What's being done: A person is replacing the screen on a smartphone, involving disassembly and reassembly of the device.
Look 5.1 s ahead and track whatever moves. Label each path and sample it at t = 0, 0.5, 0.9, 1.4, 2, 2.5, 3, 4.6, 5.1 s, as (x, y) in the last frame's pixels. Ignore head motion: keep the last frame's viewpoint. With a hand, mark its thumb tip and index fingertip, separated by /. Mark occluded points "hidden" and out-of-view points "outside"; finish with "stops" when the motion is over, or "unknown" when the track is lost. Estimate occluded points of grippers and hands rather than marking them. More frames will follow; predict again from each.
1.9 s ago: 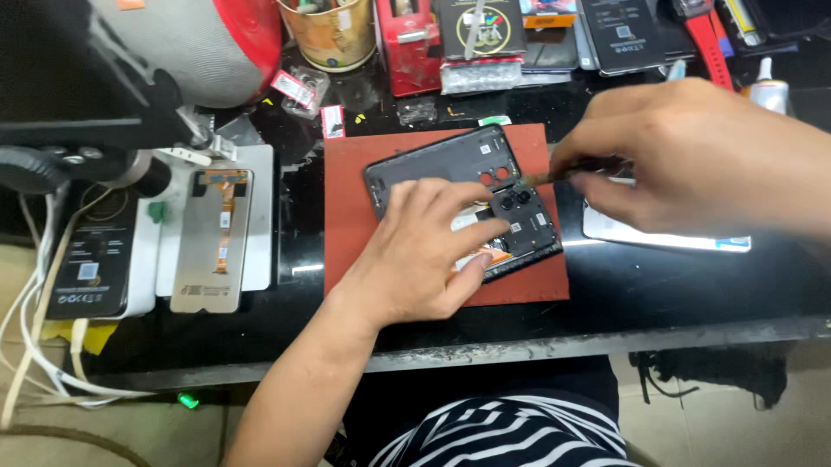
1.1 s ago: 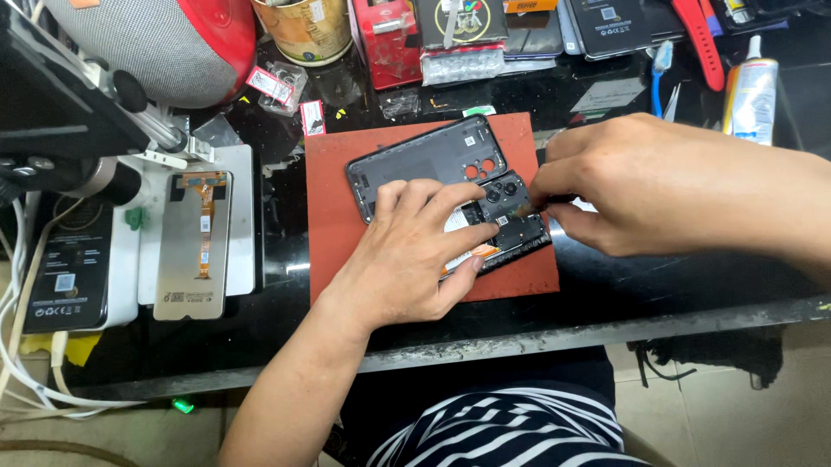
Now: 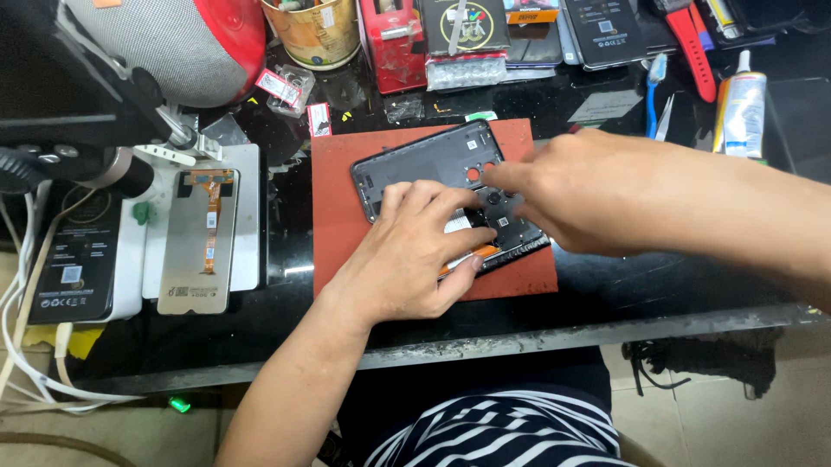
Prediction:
small precision screwdriver: hidden hidden (517, 192) (523, 187) (510, 193) (505, 186) (504, 189) (566, 179) (555, 176)
left hand: (479, 259)/(491, 238) (479, 259)/(490, 239) (479, 258)/(488, 239) (454, 205)/(461, 191) (446, 196)/(443, 197) (418, 181)/(424, 188) (418, 181)/(427, 187) unknown
right hand: (526, 205)/(485, 177) (510, 209)/(501, 183) (519, 212)/(536, 205) (531, 199)/(525, 180) (504, 208)/(495, 191) (501, 196)/(502, 182) (497, 197)/(497, 182) (572, 182)/(544, 155) (545, 180)/(548, 185)

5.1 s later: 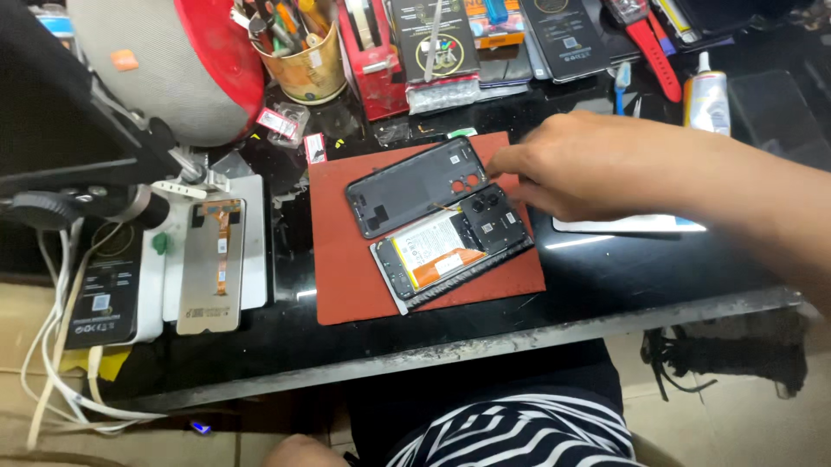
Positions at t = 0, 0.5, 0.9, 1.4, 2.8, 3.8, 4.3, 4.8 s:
small precision screwdriver: (522, 185) (517, 202) (516, 207) (511, 206) (494, 175) (492, 181) (498, 185) (500, 186)
right hand: (513, 190)/(518, 194) (509, 206)/(493, 189) (519, 208)/(494, 194) (503, 202)/(528, 200) (502, 186)/(496, 178) (500, 191)/(493, 182) stops

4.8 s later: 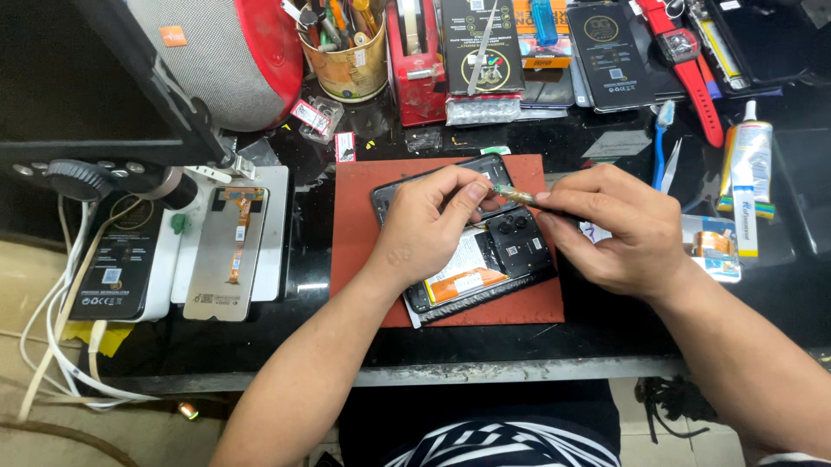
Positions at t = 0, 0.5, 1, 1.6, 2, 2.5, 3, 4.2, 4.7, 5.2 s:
small precision screwdriver: (540, 204) (551, 210) (521, 209) (494, 215) (495, 213) (487, 220) (486, 218) (544, 201) stops
left hand: (482, 185)/(493, 192) (449, 194)/(456, 173) (468, 241)/(471, 192) (469, 240)/(469, 191) (468, 240)/(466, 189) (467, 243)/(466, 189) (468, 240)/(468, 191) (483, 188)/(492, 183) (470, 188)/(474, 188) (471, 190)/(476, 192)
right hand: (535, 211)/(537, 200) (544, 222)/(533, 210) (523, 218)/(520, 211) (491, 215)/(495, 201) (486, 222)/(453, 188) (484, 209)/(483, 195) (493, 210)/(486, 213) (541, 206)/(542, 196) stops

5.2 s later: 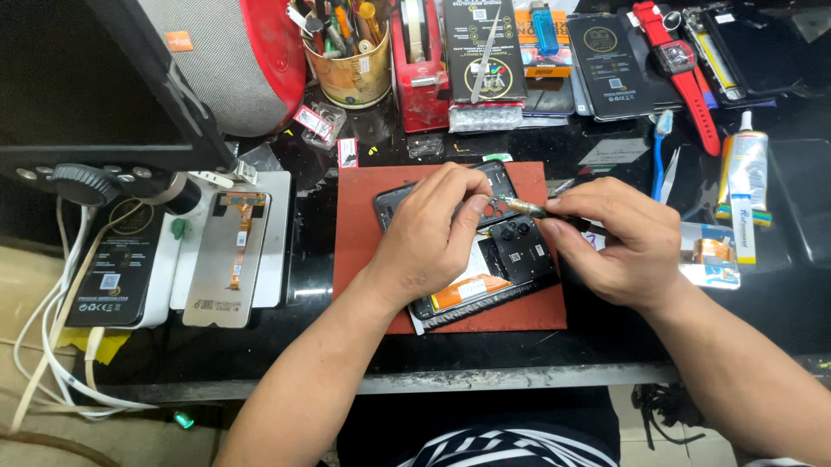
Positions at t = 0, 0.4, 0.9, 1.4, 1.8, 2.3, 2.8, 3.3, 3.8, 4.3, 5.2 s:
small precision screwdriver: (545, 214) (565, 210) (551, 239) (536, 243) (523, 253) (514, 249) (513, 245) (522, 223) (564, 196) (545, 203) (545, 208)
left hand: (479, 199)/(484, 201) (455, 198)/(474, 154) (439, 203)/(445, 161) (440, 203)/(445, 160) (439, 204)/(445, 160) (438, 202)/(444, 160) (440, 204)/(446, 162) (452, 196)/(462, 166) (491, 198)/(498, 188) (497, 199)/(500, 193) (491, 194)/(494, 194)
right hand: (543, 219)/(551, 207) (559, 216)/(562, 190) (556, 252)/(525, 223) (542, 253)/(498, 224) (546, 254)/(476, 233) (513, 248)/(511, 230) (528, 250)/(505, 237) (518, 235)/(518, 227) (556, 201)/(557, 189) (542, 213)/(549, 203) (545, 214)/(543, 206)

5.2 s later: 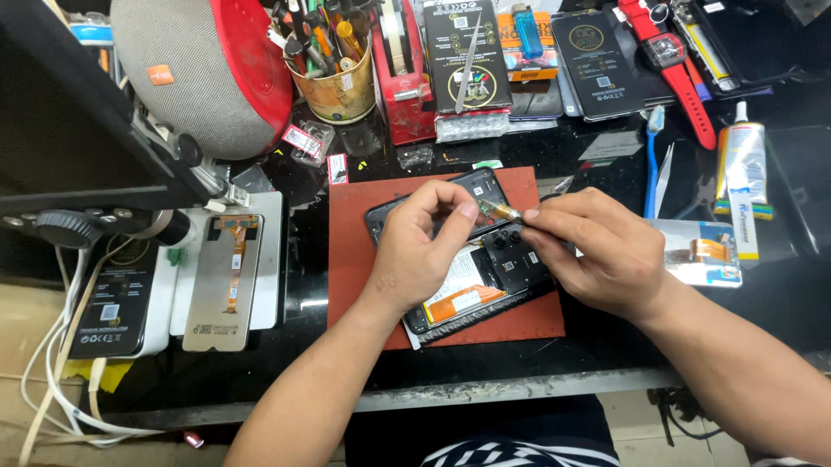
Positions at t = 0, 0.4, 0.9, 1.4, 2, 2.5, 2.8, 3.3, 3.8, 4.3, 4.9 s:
small precision screwdriver: (526, 219) (527, 221) (559, 212) (554, 269) (534, 277) (511, 278) hidden hidden hidden (545, 209) (543, 209)
left hand: (472, 208)/(476, 206) (470, 207)/(476, 206) (446, 200)/(455, 175) (441, 205)/(452, 184) (442, 205)/(451, 185) (439, 204)/(448, 184) (440, 205)/(448, 184) (441, 205)/(449, 184) (441, 206)/(449, 184) (448, 196)/(463, 189) (470, 208)/(477, 199)
right hand: (526, 225)/(523, 218) (526, 226)/(525, 223) (557, 219)/(556, 195) (546, 281)/(509, 253) (546, 286)/(510, 273) (512, 284)/(523, 264) (524, 279)/(528, 271) (521, 284)/(511, 273) (537, 280)/(519, 286) (532, 218)/(525, 199) (544, 205)/(536, 199)

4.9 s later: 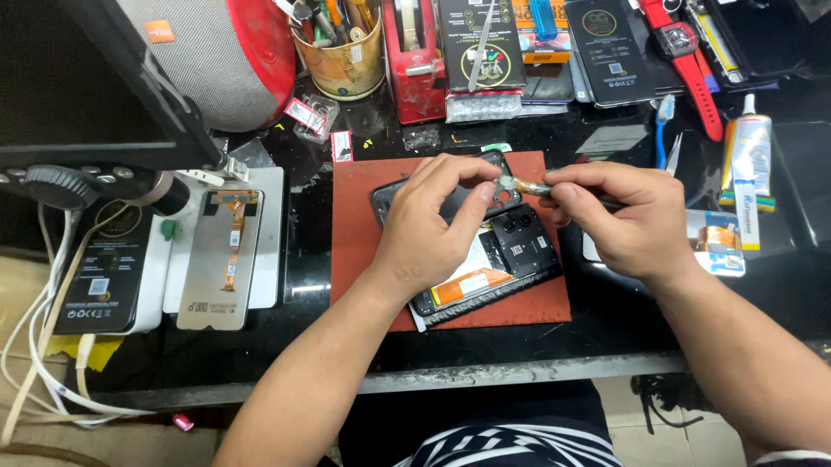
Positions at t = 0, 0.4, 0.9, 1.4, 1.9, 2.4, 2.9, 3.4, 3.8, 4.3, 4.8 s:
small precision screwdriver: (558, 192) (546, 207) (553, 204) (551, 205) (540, 202) (572, 183) (576, 207) (567, 196) (560, 194) (555, 194) (542, 198)
left hand: (488, 187)/(495, 178) (479, 195)/(482, 202) (466, 170)/(479, 181) (475, 172)/(485, 178) (482, 176)/(486, 182) (460, 167)/(464, 177) (460, 183)/(459, 173) (460, 184)/(458, 177) (460, 185)/(457, 176) (460, 186)/(457, 174) (453, 203)/(476, 170)
right hand: (560, 188)/(551, 181) (542, 206)/(534, 195) (545, 206)/(541, 189) (544, 207)/(542, 194) (538, 208)/(537, 201) (562, 195)/(561, 178) (569, 215)/(557, 198) (567, 202)/(551, 181) (567, 196)/(540, 176) (545, 206)/(527, 179) (531, 183)/(526, 173)

